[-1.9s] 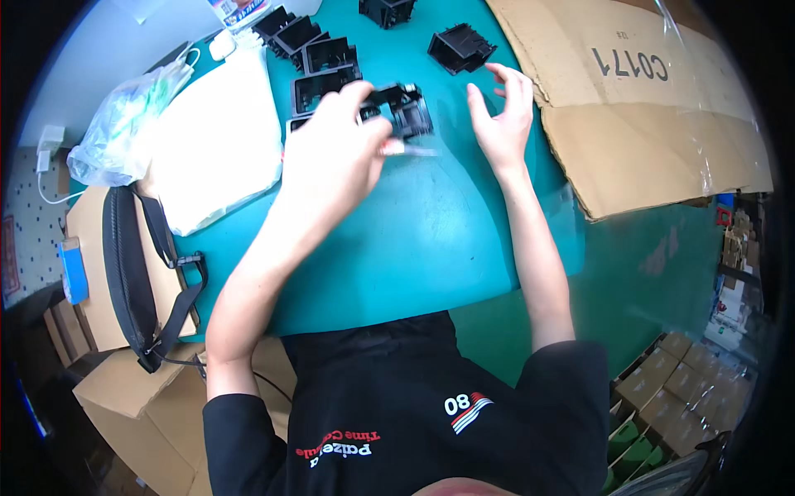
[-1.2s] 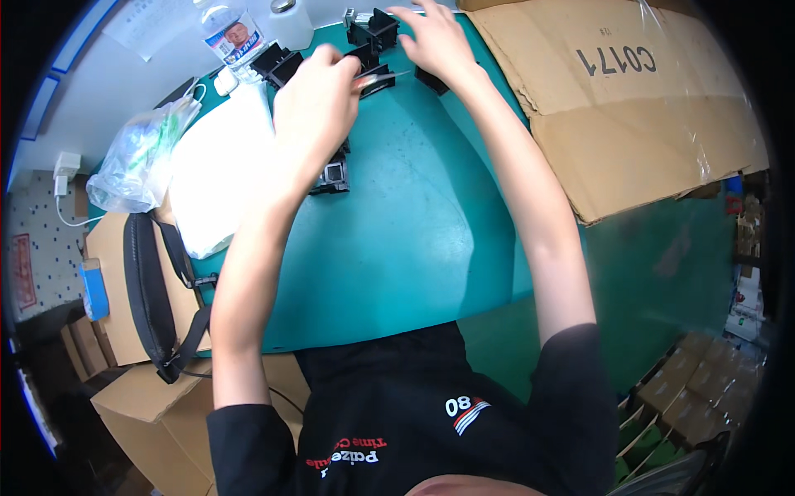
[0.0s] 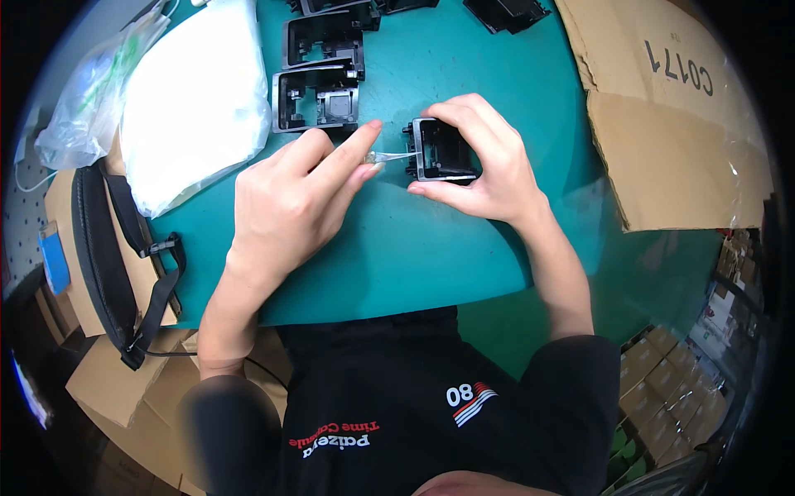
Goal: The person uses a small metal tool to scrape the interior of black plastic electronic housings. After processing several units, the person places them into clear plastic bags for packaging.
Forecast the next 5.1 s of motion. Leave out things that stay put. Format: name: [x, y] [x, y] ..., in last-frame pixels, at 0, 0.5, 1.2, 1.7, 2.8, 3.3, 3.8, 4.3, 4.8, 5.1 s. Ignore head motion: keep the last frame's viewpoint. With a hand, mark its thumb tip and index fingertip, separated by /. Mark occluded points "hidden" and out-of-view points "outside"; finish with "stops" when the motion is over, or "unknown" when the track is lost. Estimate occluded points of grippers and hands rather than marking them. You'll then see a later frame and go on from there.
small metal scraping knife: [379, 157] [387, 180] [399, 170] [399, 167] [389, 152] [389, 142] [385, 142] [396, 149] [404, 168] [403, 168]
black plastic housing: [442, 150] [442, 149] [443, 149] [442, 149] [436, 162] [435, 161] [437, 162] [443, 181] [437, 200] [434, 203]
left hand: [356, 166]/[378, 123] [371, 187]/[381, 153] [382, 180]/[378, 164] [379, 175]/[376, 161] [372, 158]/[363, 149] [375, 151]/[357, 149] [371, 151]/[359, 151] [374, 156]/[391, 136] [384, 170]/[401, 150] [383, 172]/[400, 153]
right hand: [413, 183]/[430, 116] [407, 184]/[425, 117] [407, 185]/[426, 118] [407, 186]/[426, 119] [402, 205]/[429, 129] [403, 201]/[429, 129] [408, 192]/[418, 130] [469, 193]/[433, 121] [460, 225]/[425, 142] [458, 226]/[419, 144]

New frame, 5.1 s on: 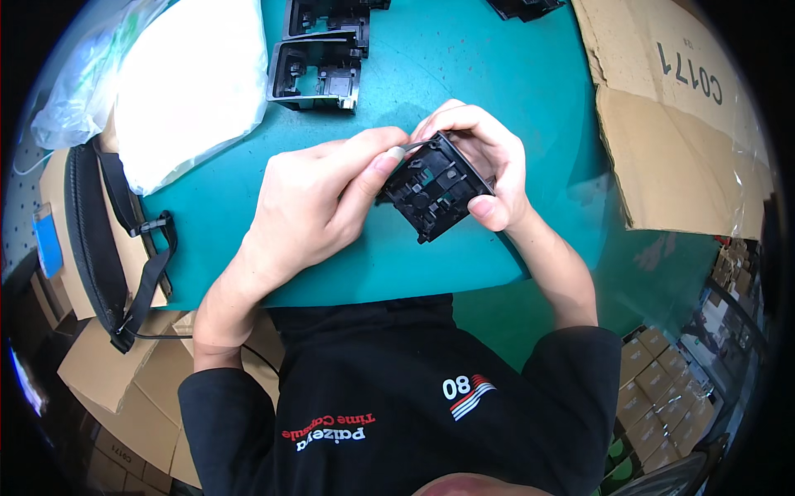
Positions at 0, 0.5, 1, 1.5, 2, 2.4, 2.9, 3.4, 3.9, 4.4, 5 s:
small metal scraping knife: [405, 149] [410, 152] [411, 149] [405, 161] [407, 169] [406, 185] [405, 152] [420, 182] [418, 176] [422, 187] [355, 179]
black plastic housing: [436, 186] [436, 189] [446, 180] [441, 160] [437, 166] [438, 169] [487, 133] [457, 150] [454, 152] [454, 161] [442, 147]
left hand: [384, 151]/[402, 133] [389, 157]/[404, 139] [384, 157]/[400, 135] [384, 171]/[384, 159] [386, 179]/[387, 169] [385, 189]/[377, 178] [383, 160]/[395, 119] [409, 188]/[415, 151] [397, 182]/[403, 151] [413, 193]/[405, 160] [420, 220]/[395, 109]
right hand: [460, 212]/[423, 125] [462, 214]/[421, 130] [469, 221]/[440, 121] [406, 211]/[454, 131] [404, 221]/[446, 137] [406, 206]/[428, 146] [547, 153]/[482, 78] [524, 82]/[416, 103] [524, 85]/[412, 105] [533, 104]/[410, 115] [473, 172]/[437, 92]

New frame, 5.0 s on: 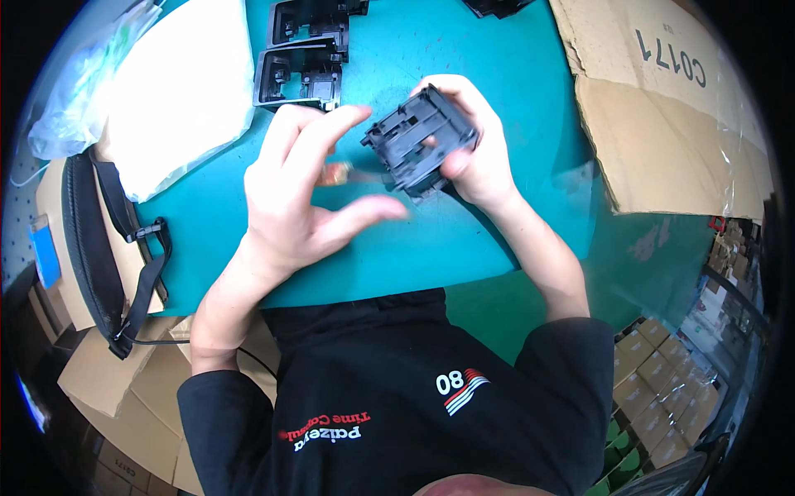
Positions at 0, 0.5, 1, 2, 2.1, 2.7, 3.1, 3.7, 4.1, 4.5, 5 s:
small metal scraping knife: [338, 175] [316, 176] [345, 204] [346, 221] [344, 220] [361, 228] [348, 236] [392, 148] [373, 94] [394, 45] [325, 71]
black plastic housing: [420, 141] [401, 161] [424, 183] [426, 203] [427, 203] [415, 216] [425, 215] [402, 86] [376, 59] [410, 34] [404, 15]
black plastic housing: [497, 7] [497, 7] [497, 7] [497, 7] [497, 7] [497, 7] [497, 7] [497, 7] [499, 25] [526, 41] [448, 121]
left hand: [403, 212]/[372, 107] [400, 211]/[379, 99] [387, 213]/[387, 157] [377, 222]/[392, 178] [378, 223]/[394, 177] [360, 223]/[393, 200] [378, 229]/[396, 200] [380, 124]/[389, 106] [362, 78]/[360, 64] [390, 41]/[387, 33] [352, 57]/[342, 58]
right hand: [449, 161]/[414, 90] [411, 213]/[426, 98] [412, 217]/[442, 118] [410, 234]/[438, 142] [410, 233]/[439, 141] [404, 248]/[421, 160] [410, 246]/[433, 156] [479, 36]/[497, 13] [477, 35]/[517, 18] [523, 33]/[539, 31] [427, 109]/[424, 89]

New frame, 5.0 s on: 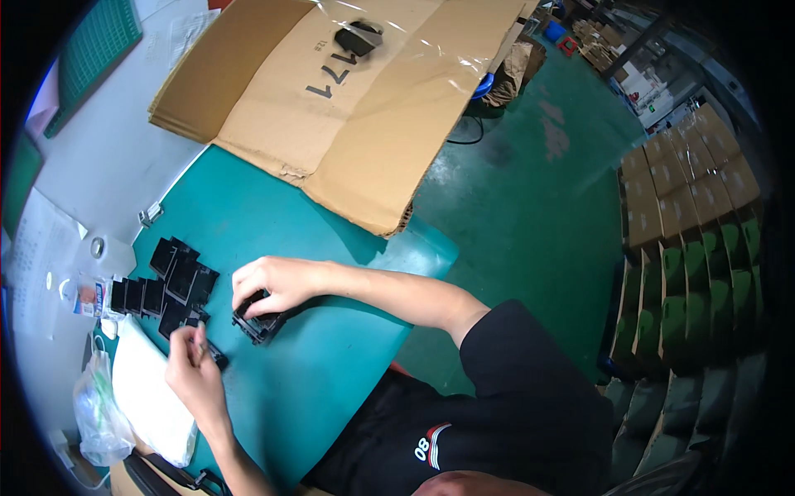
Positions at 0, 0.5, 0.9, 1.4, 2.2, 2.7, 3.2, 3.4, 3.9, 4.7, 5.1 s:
small metal scraping knife: [196, 350] [230, 360] [248, 358] [258, 360] [258, 358] [256, 359] [239, 342] [239, 339] [228, 342] [242, 344] [248, 348]
black plastic housing: [261, 316] [252, 333] [251, 330] [248, 330] [247, 330] [248, 330] [251, 329] [250, 329] [251, 330] [241, 359] [242, 360]
left hand: [199, 333]/[196, 337] [230, 366]/[216, 347] [251, 366]/[236, 355] [261, 371]/[248, 359] [255, 367]/[250, 362] [256, 365]/[251, 370] [238, 350]/[235, 355] [236, 348]/[235, 358] [229, 349]/[224, 355] [238, 354]/[238, 337] [244, 360]/[240, 342]
right hand: [251, 319]/[240, 312] [268, 354]/[238, 322] [272, 354]/[233, 320] [269, 356]/[237, 321] [269, 358]/[236, 321] [270, 357]/[237, 321] [272, 358]/[245, 312] [271, 358]/[245, 312] [272, 356]/[243, 312] [260, 340]/[234, 322] [261, 343]/[238, 327]

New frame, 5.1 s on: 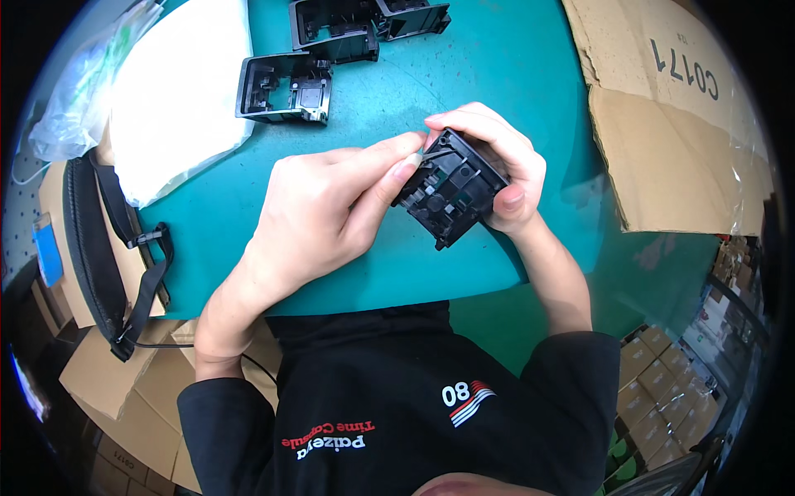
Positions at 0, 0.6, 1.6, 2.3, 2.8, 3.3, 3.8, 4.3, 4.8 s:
small metal scraping knife: [420, 154] [414, 183] [404, 194] [426, 168] [424, 174] [425, 175] [374, 193] [361, 232] [374, 233]
black plastic housing: [451, 187] [450, 178] [438, 177] [468, 142] [457, 154] [459, 156] [443, 170] [470, 192] [453, 198]
left hand: [397, 160]/[416, 134] [385, 194]/[385, 188] [374, 196]/[371, 187] [400, 171]/[413, 134] [397, 173]/[402, 147] [403, 175]/[406, 146] [415, 210]/[417, 113] [410, 232]/[422, 174] [401, 232]/[412, 174]
right hand: [512, 207]/[431, 116] [435, 265]/[482, 142] [411, 236]/[434, 158] [531, 91]/[446, 83] [520, 103]/[429, 93] [527, 117]/[424, 89] [417, 205]/[464, 93] [454, 218]/[498, 116] [440, 212]/[470, 128]

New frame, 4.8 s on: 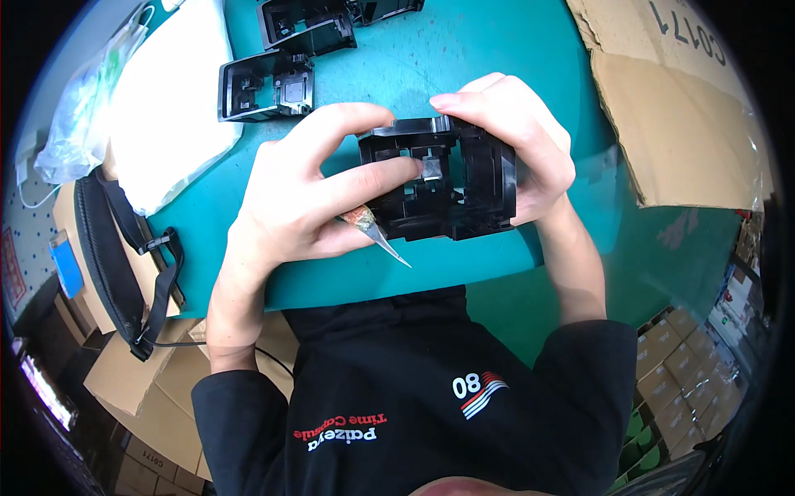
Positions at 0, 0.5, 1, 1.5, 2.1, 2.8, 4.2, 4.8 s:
small metal scraping knife: [364, 221] [335, 228] [353, 226] [334, 181] [368, 111] [342, 127] hidden [419, 190]
black plastic housing: [439, 177] [442, 169] [429, 189] [401, 112] [355, 60] [341, 63] stops
black plastic housing: hidden hidden hidden hidden outside outside [441, 64] [458, 85]
left hand: [393, 218]/[399, 157] [387, 214]/[389, 156] [378, 205]/[390, 167] [380, 167]/[362, 82] [347, 100]/[330, 98] [335, 87]/[320, 97] [432, 275]/[426, 267] [394, 200]/[389, 185]
right hand: [429, 194]/[444, 100] [432, 184]/[462, 94] [421, 193]/[427, 117] [419, 150]/[429, 46] outside outside [445, 117]/[453, 59] [445, 140]/[435, 52]

